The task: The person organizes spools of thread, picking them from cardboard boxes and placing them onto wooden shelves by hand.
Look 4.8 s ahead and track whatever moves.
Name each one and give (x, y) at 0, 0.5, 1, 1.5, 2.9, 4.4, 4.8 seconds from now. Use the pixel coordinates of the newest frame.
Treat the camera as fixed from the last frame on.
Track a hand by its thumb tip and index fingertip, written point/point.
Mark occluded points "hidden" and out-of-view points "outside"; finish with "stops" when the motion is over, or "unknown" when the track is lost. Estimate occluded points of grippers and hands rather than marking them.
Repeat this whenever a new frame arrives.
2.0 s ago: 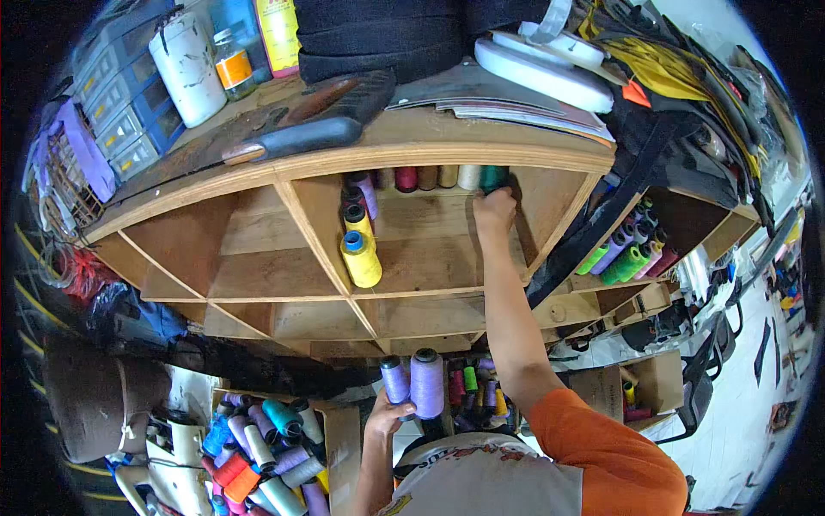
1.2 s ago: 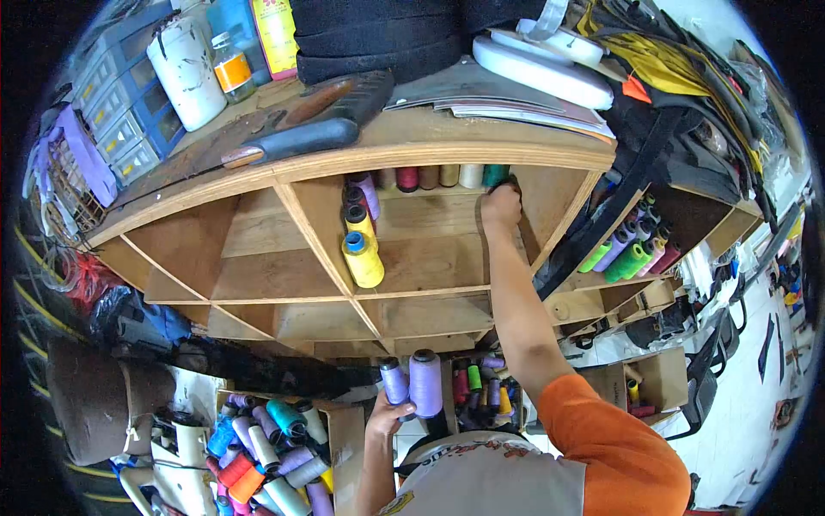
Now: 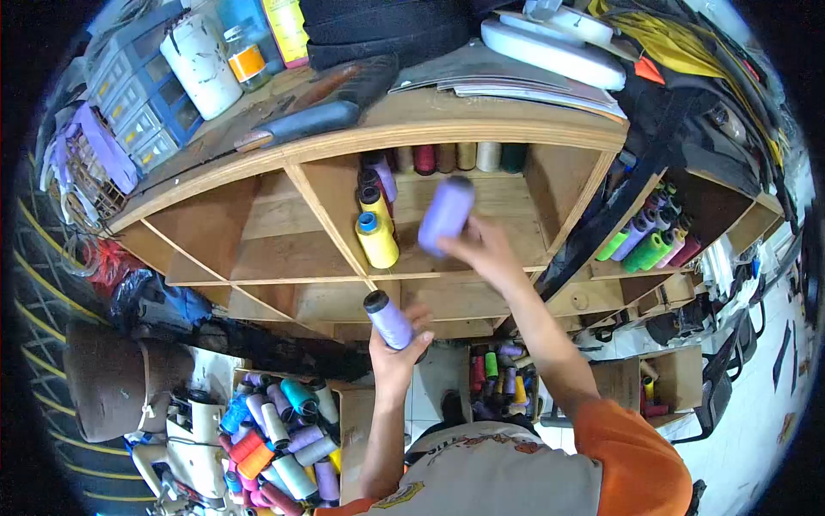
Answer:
large lavender thread spool: (446, 217) (402, 166) stops
slim lavender thread spool: (388, 320) (393, 348) (395, 335) (449, 210) hidden hidden hidden
orange thread spool: hidden hidden hidden hidden hidden (630, 375) (667, 376)
left hand: (430, 333)/(407, 310) (425, 354)/(408, 347) (432, 347)/(411, 336) (458, 336)/(406, 287) (503, 378)/(503, 366) (666, 365)/(665, 363) (662, 368)/(655, 374)
right hand: (440, 246)/(446, 225) (397, 179)/(418, 154) (419, 231)/(427, 215) (443, 228)/(453, 207) (474, 271)/(474, 261) (628, 376)/(632, 382) (675, 380)/(672, 374)

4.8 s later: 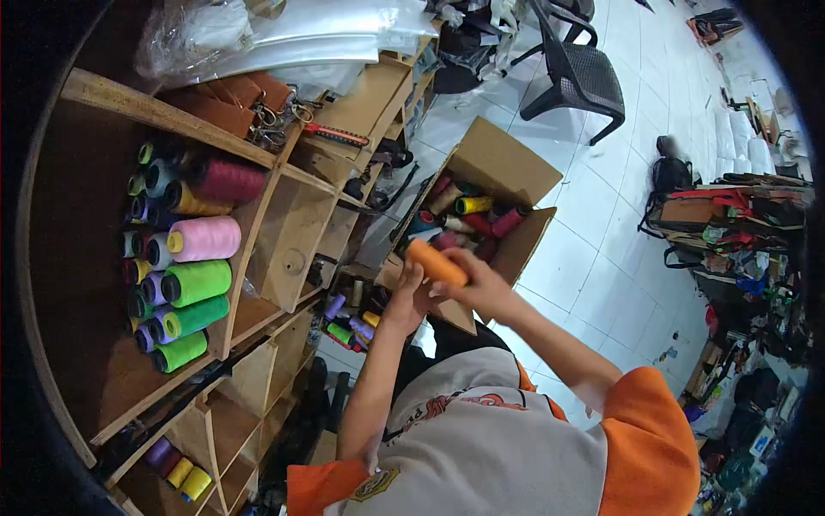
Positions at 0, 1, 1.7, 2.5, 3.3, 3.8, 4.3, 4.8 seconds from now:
orange thread spool: (437, 264) (349, 371) (309, 399) (281, 495) (280, 509) (278, 508) (278, 500) (265, 499)
maroon thread spool: hidden (362, 354) (317, 402) (265, 492) (262, 508) (259, 507) (259, 500) (243, 502)
tan thread spool: (445, 199) hidden (285, 437) (277, 495) (273, 512) (269, 511) (269, 505) (254, 512)
yellow thread spool: (473, 205) hidden (335, 449) outside (144, 435) (139, 417) (138, 415) (140, 426)
left hand: (415, 268)/(429, 256) (343, 373)/(354, 323) (288, 401)/(304, 363) (273, 500)/(259, 477) (273, 513)/(259, 495) (271, 512)/(258, 493) (272, 504)/(259, 486) (258, 500)/(244, 486)
right hand: (437, 289)/(441, 255) (457, 206)/(445, 185) (360, 441)/(307, 422) outside/(258, 504) (157, 433)/(143, 413) (149, 413)/(141, 401) (153, 408)/(147, 400) (272, 509)/(254, 490)

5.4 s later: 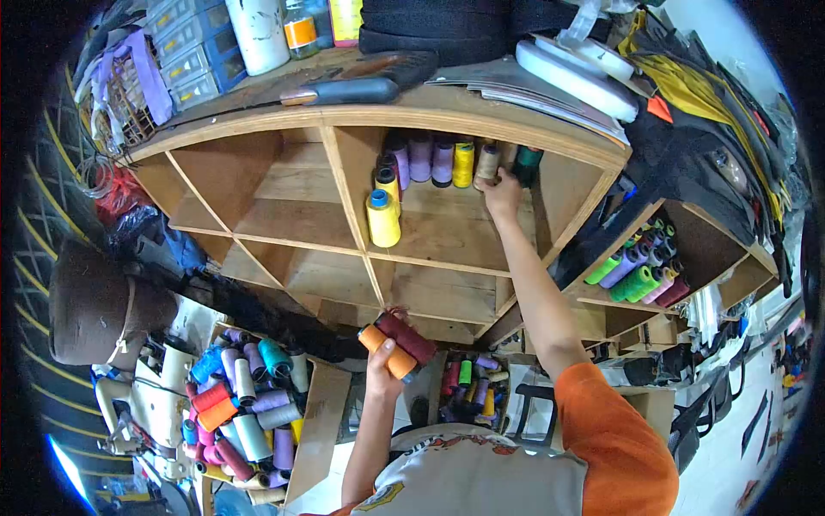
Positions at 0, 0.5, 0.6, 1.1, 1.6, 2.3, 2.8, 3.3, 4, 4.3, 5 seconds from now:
orange thread spool: (388, 352) (393, 351) (394, 348) (427, 333) (418, 349) (421, 355) (419, 356) (497, 274) (528, 178) (542, 168) hidden
maroon thread spool: (406, 337) (411, 337) (412, 334) (469, 302) (510, 174) (504, 170) (508, 172) (506, 171) (506, 171) (506, 171) hidden
left hand: (390, 342)/(395, 320) (398, 342)/(399, 318) (400, 340)/(401, 315) (442, 330)/(432, 289) (434, 337)/(427, 319) (437, 345)/(428, 327) (437, 348)/(429, 330) (494, 319)/(456, 247) (455, 333)/(415, 286) (473, 345)/(464, 307) (625, 412)/(629, 405)
right hand: (479, 181)/(499, 168) (479, 185)/(492, 180) (465, 228)/(474, 217) (483, 310)/(471, 304) (500, 185)/(518, 178) (500, 186)/(517, 177) (499, 191)/(515, 188) (509, 263)/(510, 242) (531, 135)/(537, 112) (525, 205)/(523, 181) (630, 425)/(634, 426)

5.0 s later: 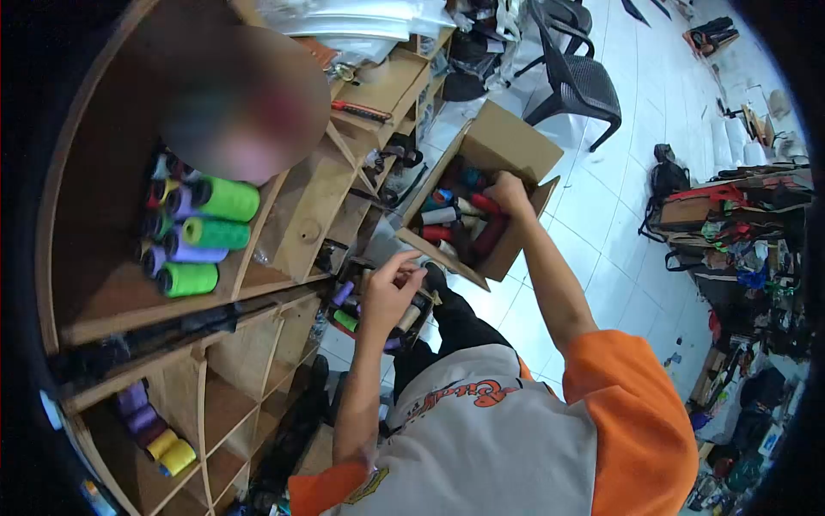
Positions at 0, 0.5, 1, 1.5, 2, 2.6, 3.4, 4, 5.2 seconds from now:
slim purple thread spool: hidden hidden (479, 179) (424, 214) (429, 279) (402, 307) (383, 328) (382, 339) (364, 380)
bright pink thread spool: hidden hidden (498, 189) (482, 238) (457, 263) (421, 300) (397, 314) (393, 323) hidden
large wine-red thread spool: hidden hidden hidden hidden hidden (484, 215) hidden hidden (412, 340)
left hand: (421, 272)/(417, 256) (434, 257)/(429, 243) (423, 232)/(425, 225) (414, 204)/(408, 192) (458, 279)/(447, 253) (416, 298)/(412, 271) (390, 314)/(384, 291) (385, 323)/(383, 305) (346, 353)/(342, 322)
right hand: (488, 189)/(496, 178) (498, 200)/(498, 193) (497, 191)/(490, 167) (485, 222)/(462, 223) (457, 263)/(448, 246) (433, 289)/(417, 250) (450, 236)/(480, 212) (449, 245)/(465, 214) (386, 369)/(353, 331)

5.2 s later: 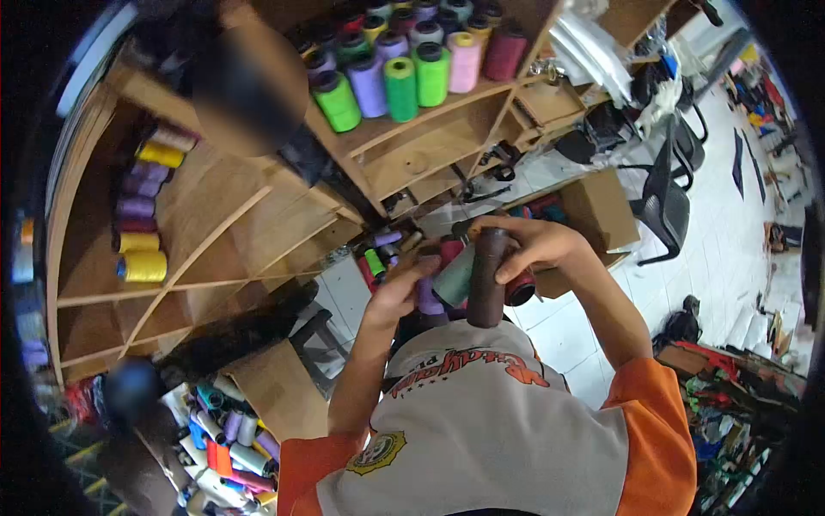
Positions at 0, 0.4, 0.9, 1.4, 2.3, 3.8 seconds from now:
slim purple thread spool: (431, 299) (360, 343) (304, 373) (286, 375) (275, 386) (238, 399)
bright pink thread spool: hidden hidden (257, 393) (234, 398) (228, 400) (171, 411)
dark brown thread spool: (487, 277) (347, 294) (238, 333) (193, 294) (137, 197) (139, 200)
light blue thread spool: (456, 275) (332, 309) (257, 348) (236, 357) (228, 378) (198, 393)
large wine-red thread spool: (514, 281) (380, 324) (267, 330) (266, 320) (248, 339) (149, 184)
left hand: (441, 262)/(442, 239) (342, 319)/(352, 289) (265, 370)/(281, 319) (241, 383)/(251, 319) (240, 400)/(235, 348) (216, 412)/(199, 350)
right hand: (503, 284)/(474, 244) (330, 294)/(331, 259) (229, 309)/(226, 299) (182, 258)/(184, 259) (149, 205)/(143, 179) (157, 193)/(155, 166)

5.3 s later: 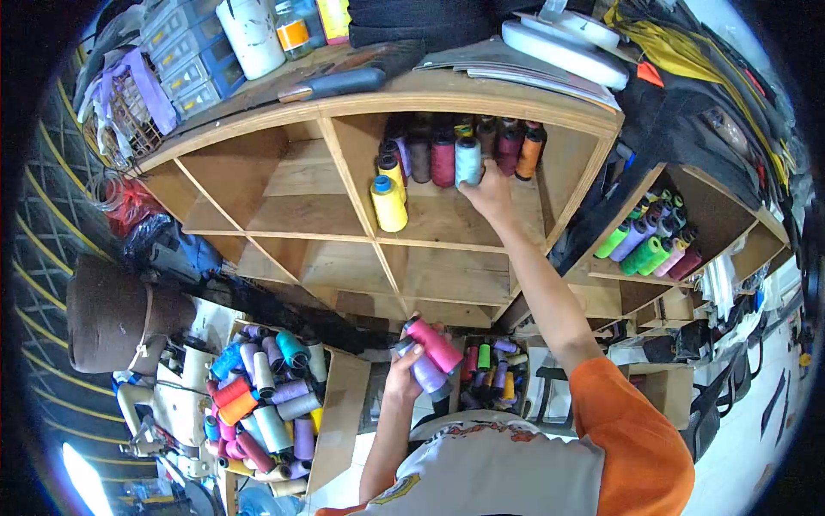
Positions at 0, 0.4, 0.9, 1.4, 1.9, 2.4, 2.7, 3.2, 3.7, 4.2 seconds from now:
slim purple thread spool: (423, 369) (428, 366) (450, 328) (438, 350) (441, 357) (478, 286) (516, 209) (518, 165) (559, 182) hidden
bright pink thread spool: (434, 344) (439, 343) (464, 300) (498, 166) (494, 162) (494, 163) (494, 163) (494, 163) (494, 163) hidden
left hand: (421, 349)/(419, 316) (428, 348)/(424, 314) (458, 313)/(443, 267) (443, 323)/(432, 304) (448, 332)/(436, 313) (489, 273)/(476, 252) (481, 269)/(442, 226) (441, 311)/(408, 279) (547, 346)/(549, 333) (648, 380)/(649, 375)
right hand: (464, 182)/(480, 167) (466, 179)/(481, 165) (467, 325)/(468, 301) (488, 177)/(499, 173) (490, 178)/(499, 173) (475, 319)/(484, 292) (506, 229)/(517, 222) (509, 175)/(521, 169) (594, 350)/(588, 345) (622, 395)/(632, 391)

